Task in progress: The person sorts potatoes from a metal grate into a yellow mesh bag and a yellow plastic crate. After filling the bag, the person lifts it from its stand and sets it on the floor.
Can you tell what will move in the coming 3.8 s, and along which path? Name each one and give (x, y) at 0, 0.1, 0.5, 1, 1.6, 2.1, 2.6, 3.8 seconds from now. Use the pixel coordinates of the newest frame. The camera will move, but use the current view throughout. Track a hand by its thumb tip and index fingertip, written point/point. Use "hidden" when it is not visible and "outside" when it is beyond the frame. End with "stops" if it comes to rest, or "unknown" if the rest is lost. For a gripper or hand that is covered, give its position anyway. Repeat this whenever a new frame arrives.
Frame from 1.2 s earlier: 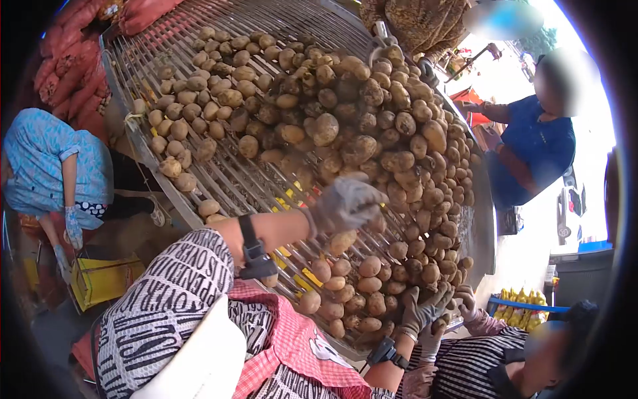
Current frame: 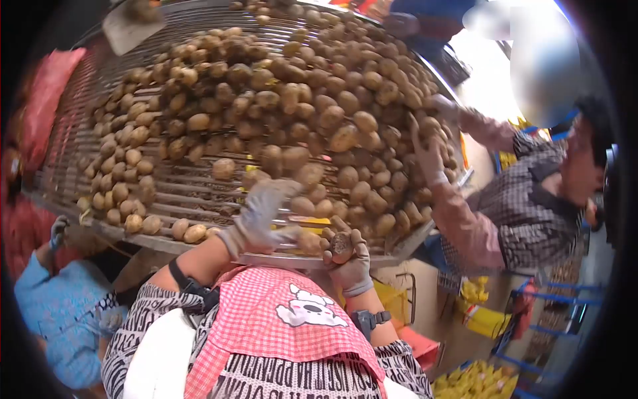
dark blemished potato: (341, 246) (367, 268) (372, 354) hidden hidden hidden hidden hidden
left hand: (299, 230)/(297, 189) (284, 201)/(284, 185) (349, 230)/(355, 218) (363, 250)/(369, 238) (280, 229)/(278, 209) (288, 200)/(288, 169) (295, 130)/(294, 129) (193, 186)/(199, 183)
right hand: (361, 231)/(339, 219) (383, 258)/(369, 247) (385, 356)/(382, 350) outside/(353, 394) (365, 240)/(375, 220) (322, 206)/(338, 177) (366, 197)/(381, 178) (346, 174)/(345, 162)

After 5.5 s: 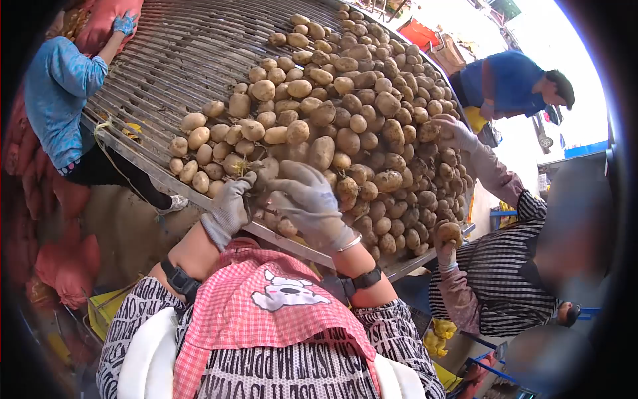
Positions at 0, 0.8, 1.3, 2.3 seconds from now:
small brown potato: hidden hidden (341, 163) (319, 178)
left hand: (244, 181)/(251, 176) (283, 197)/(292, 171) (326, 164)/(350, 151) (293, 135)/(304, 123)
right hand: (281, 202)/(285, 178) (301, 207)/(315, 175) (336, 178)/(359, 143) (326, 184)/(336, 163)

